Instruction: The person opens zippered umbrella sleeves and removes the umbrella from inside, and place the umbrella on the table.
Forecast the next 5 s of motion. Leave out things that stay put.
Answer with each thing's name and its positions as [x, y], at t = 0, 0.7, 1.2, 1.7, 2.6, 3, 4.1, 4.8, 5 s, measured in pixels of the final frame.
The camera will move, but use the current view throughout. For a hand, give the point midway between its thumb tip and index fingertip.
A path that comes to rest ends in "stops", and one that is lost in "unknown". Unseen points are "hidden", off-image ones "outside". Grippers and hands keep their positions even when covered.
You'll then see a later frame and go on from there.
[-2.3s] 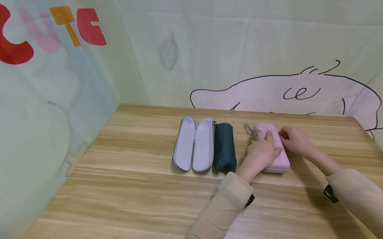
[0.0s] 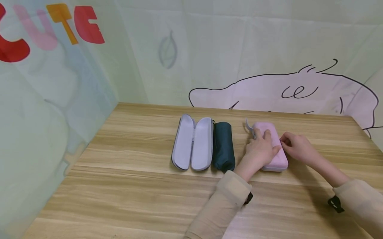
right hand: [272, 143] [273, 145] [273, 147] [274, 148] [275, 150] [276, 153] [278, 156] [279, 159] [279, 160]

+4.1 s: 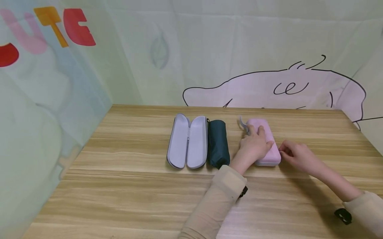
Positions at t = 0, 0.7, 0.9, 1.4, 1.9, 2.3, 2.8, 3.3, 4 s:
right hand: [271, 151] [272, 154] [273, 155] [273, 157] [274, 159] [274, 161] [273, 163] stops

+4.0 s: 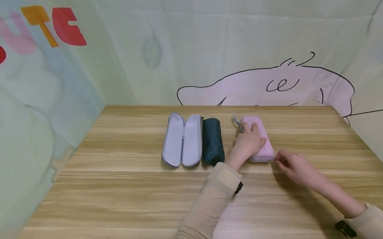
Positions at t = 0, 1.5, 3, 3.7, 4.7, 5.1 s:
right hand: [267, 162] [264, 163] [260, 164] [256, 164] [252, 164] [249, 165]

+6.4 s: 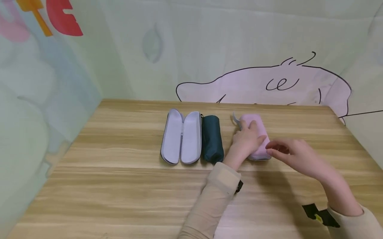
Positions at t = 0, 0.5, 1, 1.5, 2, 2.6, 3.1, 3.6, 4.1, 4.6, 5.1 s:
left hand: [251, 129] [248, 126] [245, 124] [243, 130] [242, 139] [244, 156] [244, 158] stops
right hand: [257, 151] [254, 136] [255, 125] [255, 126] [254, 127] [252, 129] stops

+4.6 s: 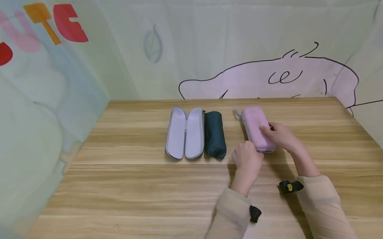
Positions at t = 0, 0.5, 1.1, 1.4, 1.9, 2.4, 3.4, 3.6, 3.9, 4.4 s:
left hand: [247, 153] [249, 153] [247, 153] [246, 153] [246, 152] [243, 152] [243, 152] [243, 152] [242, 152] [239, 150]

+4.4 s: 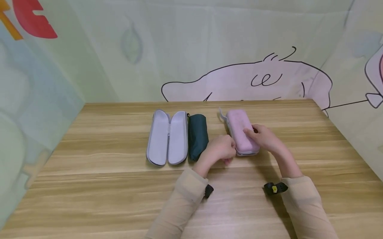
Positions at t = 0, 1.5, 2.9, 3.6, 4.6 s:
left hand: [223, 154] [223, 150] [223, 149] [224, 148] [223, 145]

